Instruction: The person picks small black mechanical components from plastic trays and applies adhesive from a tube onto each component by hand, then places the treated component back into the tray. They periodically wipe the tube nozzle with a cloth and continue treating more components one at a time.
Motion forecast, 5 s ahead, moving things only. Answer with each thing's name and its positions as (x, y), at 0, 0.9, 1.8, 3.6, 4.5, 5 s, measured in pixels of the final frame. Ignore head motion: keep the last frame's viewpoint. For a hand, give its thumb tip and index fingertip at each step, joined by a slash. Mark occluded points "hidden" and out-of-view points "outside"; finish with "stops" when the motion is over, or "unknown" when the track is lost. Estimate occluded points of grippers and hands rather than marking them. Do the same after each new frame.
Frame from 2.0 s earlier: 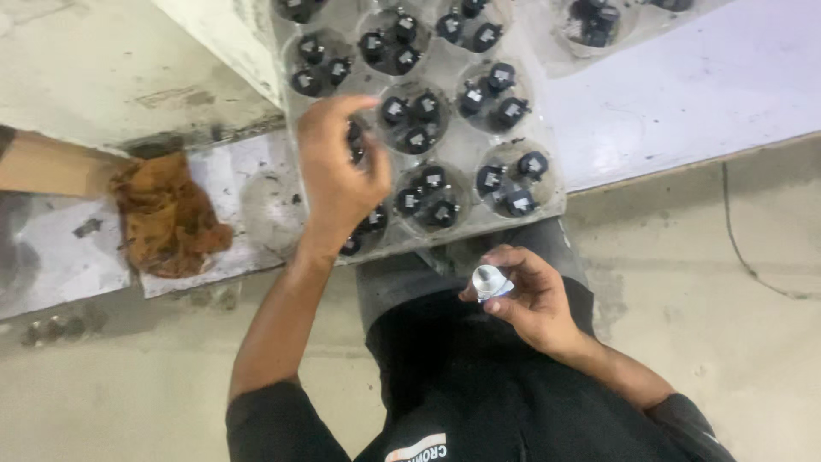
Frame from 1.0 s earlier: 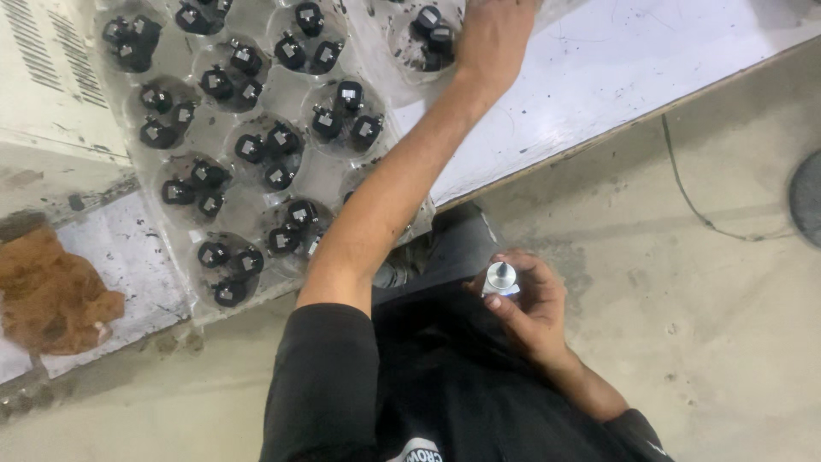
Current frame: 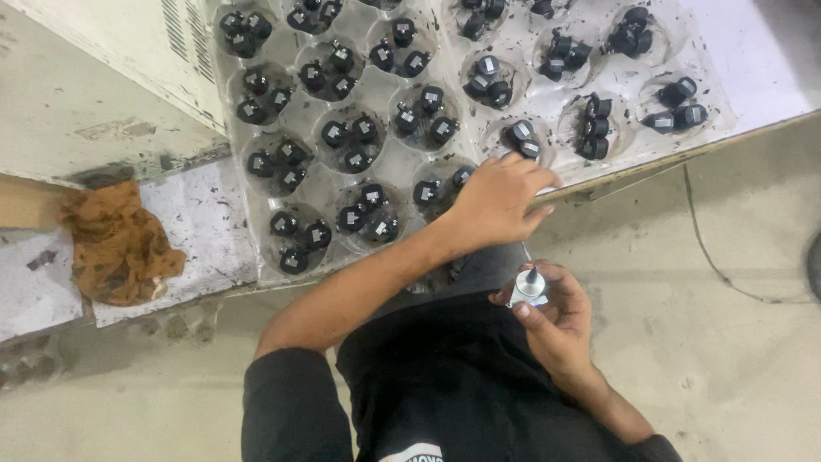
white and blue adhesive tube: (529, 289) (535, 214) outside outside outside outside
clear plastic tray of black components: (577, 74) (555, 41) (555, 41) outside outside outside
left hand: (547, 213)/(554, 189) (473, 241)/(482, 216) (606, 47)/(597, 22) (566, 209)/(527, 215) (551, 107)/(503, 90) (385, 200)/(347, 191)
right hand: (519, 307)/(530, 272) (525, 234)/(536, 201) outside outside outside unknown

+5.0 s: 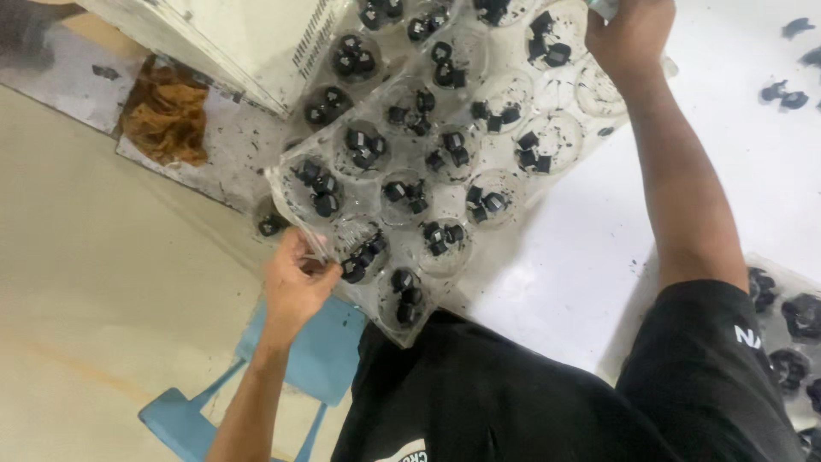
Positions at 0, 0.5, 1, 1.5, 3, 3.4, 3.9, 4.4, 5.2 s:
white and blue adhesive tube: (633, 41) outside (543, 146) (515, 239) (349, 313) (341, 326) (344, 324) (340, 327) (337, 333)
clear plastic tray of black components: (452, 151) (376, 109) (294, 241) stops
small round black component: (274, 209) (274, 209) (274, 209) (274, 209) (279, 260) (295, 276) (301, 282) stops
left hand: (337, 263)/(322, 241) (318, 273)/(303, 258) (254, 247)/(226, 233) (257, 217)/(255, 202) (277, 275)/(271, 248) (290, 285)/(285, 263) (295, 289)/(294, 267) (295, 290)/(297, 269) (298, 295)/(300, 270)

